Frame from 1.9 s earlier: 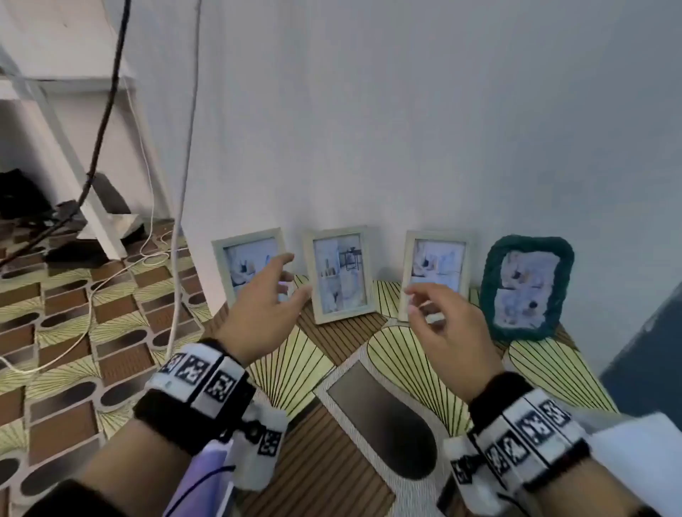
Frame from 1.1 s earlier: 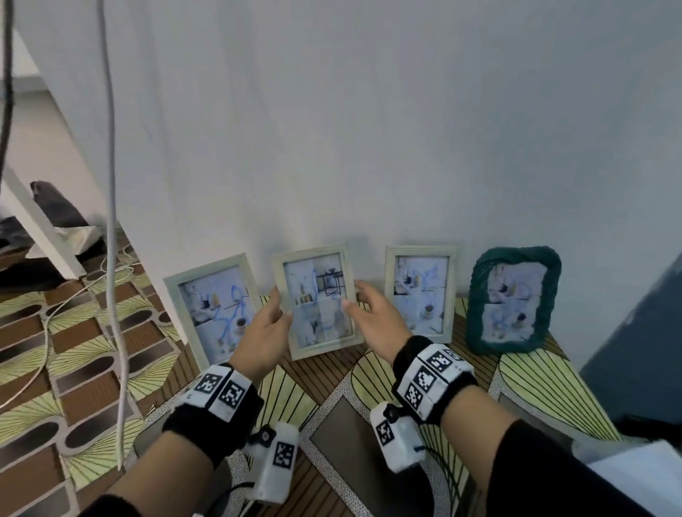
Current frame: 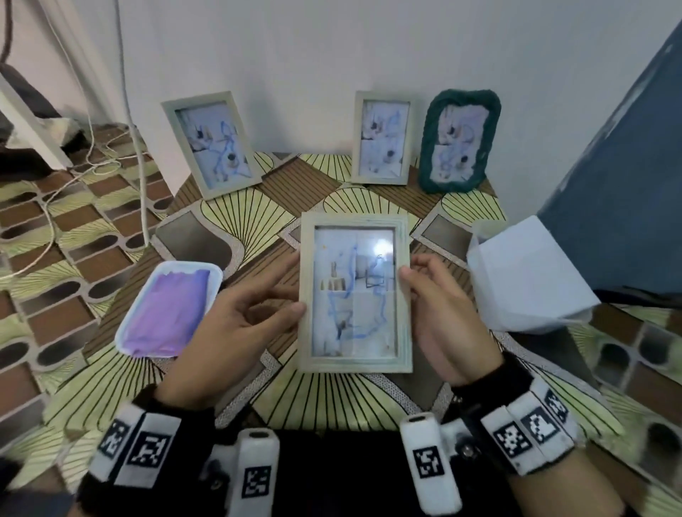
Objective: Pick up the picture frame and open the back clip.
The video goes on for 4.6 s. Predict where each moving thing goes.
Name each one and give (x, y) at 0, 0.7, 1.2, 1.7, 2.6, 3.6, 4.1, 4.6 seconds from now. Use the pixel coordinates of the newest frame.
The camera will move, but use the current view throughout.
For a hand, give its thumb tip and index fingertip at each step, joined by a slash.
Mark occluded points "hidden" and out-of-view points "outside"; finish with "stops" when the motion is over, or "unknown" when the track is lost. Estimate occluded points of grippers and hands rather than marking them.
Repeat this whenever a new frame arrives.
light wooden picture frame: (355, 292) (358, 319) (332, 311) (325, 323) (327, 319) (327, 319) (323, 316) (334, 319)
brown back board: hidden hidden (341, 312) (325, 323) (327, 318) (327, 318) (323, 315) (334, 318)
old photo with square corners: (355, 292) (357, 318) hidden hidden hidden hidden hidden hidden
left hand: (299, 308)/(301, 253) (319, 331)/(338, 320) (319, 283)/(343, 278) (297, 329)/(295, 293) (300, 298)/(296, 275) (294, 289)/(299, 278) (293, 380)/(295, 327) (303, 326)/(309, 284)
right hand: (403, 268)/(397, 264) (402, 289)/(392, 291) (362, 307)/(341, 290) (361, 341)/(352, 326) (351, 293)/(365, 291) (353, 284)/(359, 282) (358, 298)/(357, 275) (370, 340)/(379, 346)

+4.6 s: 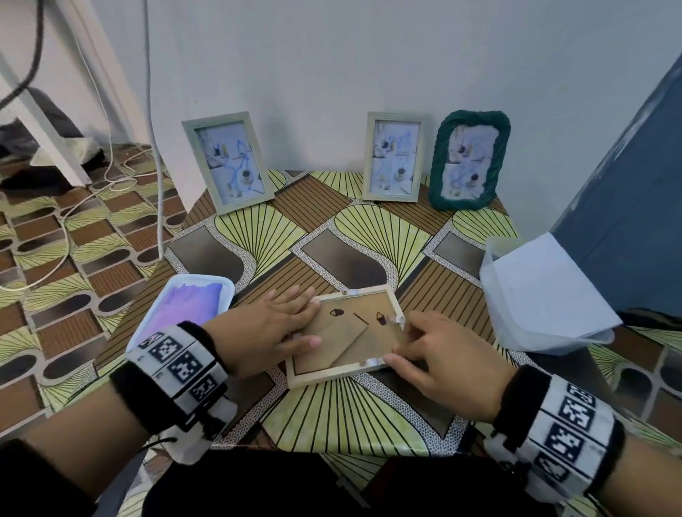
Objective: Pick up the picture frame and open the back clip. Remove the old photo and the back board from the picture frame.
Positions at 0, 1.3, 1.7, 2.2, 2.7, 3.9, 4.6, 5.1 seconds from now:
light wooden picture frame: (346, 335) (348, 333) (348, 333) (347, 334) (346, 334) (367, 336) stops
brown back board: (346, 334) (348, 332) (348, 332) (346, 333) (346, 333) (368, 336) (371, 332) (296, 284)
left hand: (315, 341)/(320, 298) (294, 319)/(291, 314) (296, 309)/(308, 289) (305, 316)/(313, 294) (302, 341)/(298, 340) (362, 342)/(382, 317) (380, 305)/(378, 303) (303, 262)/(321, 254)
right hand: (384, 356)/(392, 363) (390, 305)/(404, 313) (390, 305)/(402, 309) (392, 378)/(404, 379) (388, 347)/(395, 301) (397, 392)/(395, 300) stops

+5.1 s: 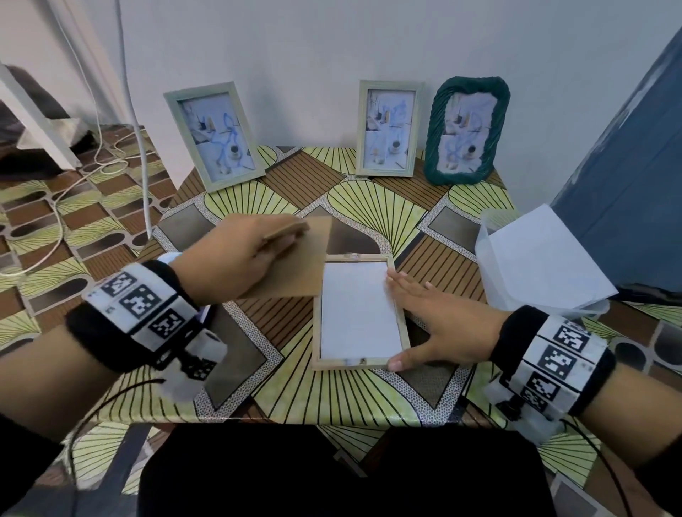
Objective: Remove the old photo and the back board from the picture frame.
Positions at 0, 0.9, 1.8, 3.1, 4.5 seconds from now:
brown back board: (286, 259) (252, 315) (258, 287) stops
left hand: (291, 236)/(310, 228) (292, 269)/(316, 247) (349, 337)/(341, 258) (341, 348)/(344, 262) (370, 343)/(361, 267)
right hand: (389, 368)/(386, 272) (380, 348)/(380, 273) (371, 347)/(381, 268) (384, 353)/(388, 266) (375, 348)/(376, 262)

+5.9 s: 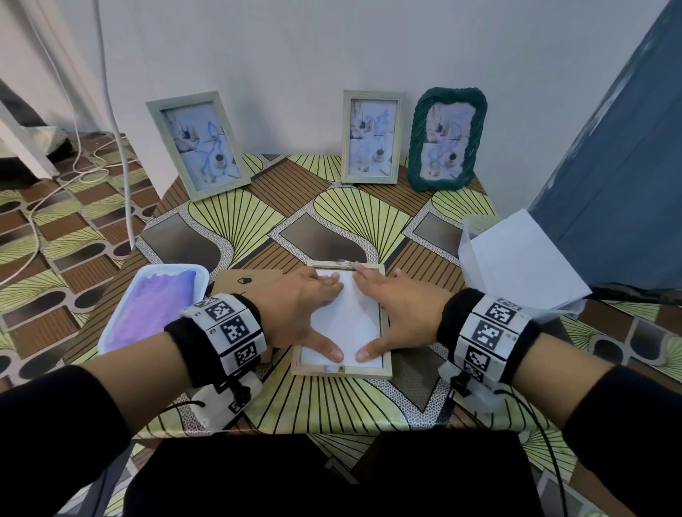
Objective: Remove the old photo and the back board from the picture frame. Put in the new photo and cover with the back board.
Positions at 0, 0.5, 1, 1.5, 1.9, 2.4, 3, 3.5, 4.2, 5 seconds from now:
light wooden picture frame: (343, 318) (343, 319) (344, 319) (344, 320) (343, 324) (343, 323) (345, 323) (344, 334) (353, 331) (353, 331)
old photo with square corners: (345, 318) (345, 319) (342, 318) (343, 320) (344, 323) (342, 322) (346, 320) (340, 330) (342, 304) (350, 294)
left hand: (346, 352)/(344, 281) (344, 355)/(343, 285) (330, 351)/(332, 268) (336, 349)/(336, 286) (335, 351)/(334, 292) (331, 352)/(328, 271) (333, 352)/(340, 271) (319, 322)/(328, 272) (320, 300)/(322, 254) (345, 259)/(371, 212)
right hand: (358, 359)/(353, 269) (355, 356)/(351, 278) (356, 355)/(354, 275) (357, 357)/(350, 272) (359, 358)/(352, 268) (357, 359)/(349, 273) (362, 359)/(352, 271) (362, 367)/(350, 284) (376, 292)/(374, 225) (473, 275)/(472, 248)

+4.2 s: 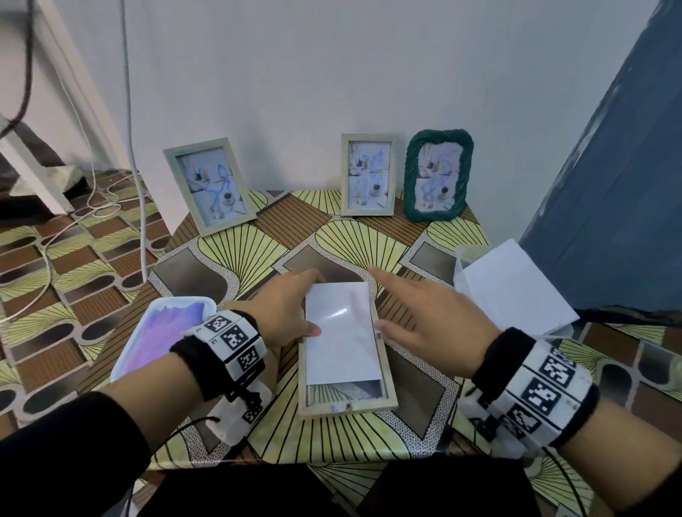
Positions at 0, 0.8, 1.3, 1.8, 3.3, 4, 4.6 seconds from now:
old photo with square corners: (342, 333) (349, 324) (428, 284) (451, 320) stops
clear plastic tub with white paper: (511, 292) (513, 293) (520, 287) (517, 286) (503, 308) stops
left hand: (322, 330)/(323, 285) (344, 290)/(367, 246) (420, 256)/(429, 224) (448, 299)/(439, 272) (460, 269)/(451, 261) (461, 269)/(453, 265) (459, 269)/(457, 257)
right hand: (373, 321)/(369, 258) (467, 303)/(464, 276) (495, 291)/(497, 251) (472, 308)/(468, 270) (536, 297)/(542, 294) (559, 286)/(553, 287) (554, 266)/(558, 275)

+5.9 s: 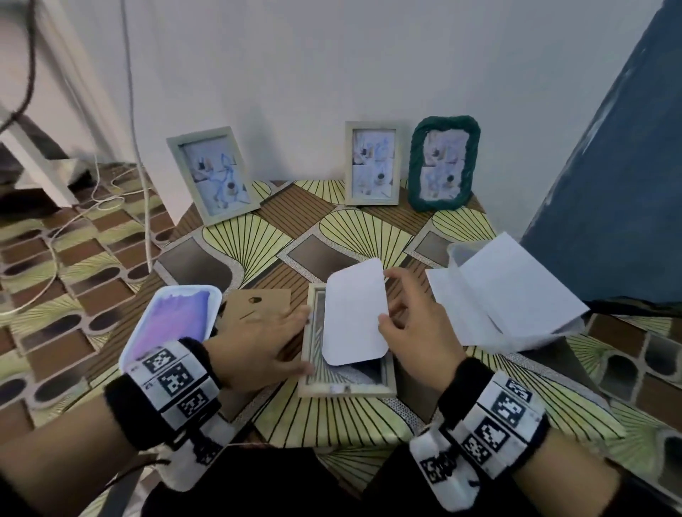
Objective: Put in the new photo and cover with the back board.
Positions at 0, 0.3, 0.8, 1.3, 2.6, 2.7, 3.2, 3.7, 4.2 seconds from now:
new photo with rounded corners: (355, 312) (344, 334) stops
left hand: (314, 365)/(309, 301) (313, 363)/(311, 302) (314, 362)/(313, 301) (315, 362)/(314, 300) (334, 347)/(317, 296) (335, 346)/(306, 315) (338, 344)/(318, 297) stops
right hand: (382, 314)/(379, 275) (364, 338)/(373, 341) (344, 352)/(347, 308) (341, 367)/(338, 310) (344, 372)/(355, 308) (344, 371)/(354, 304) (344, 373)/(354, 297) (345, 374)/(356, 293) (347, 361)/(357, 283)

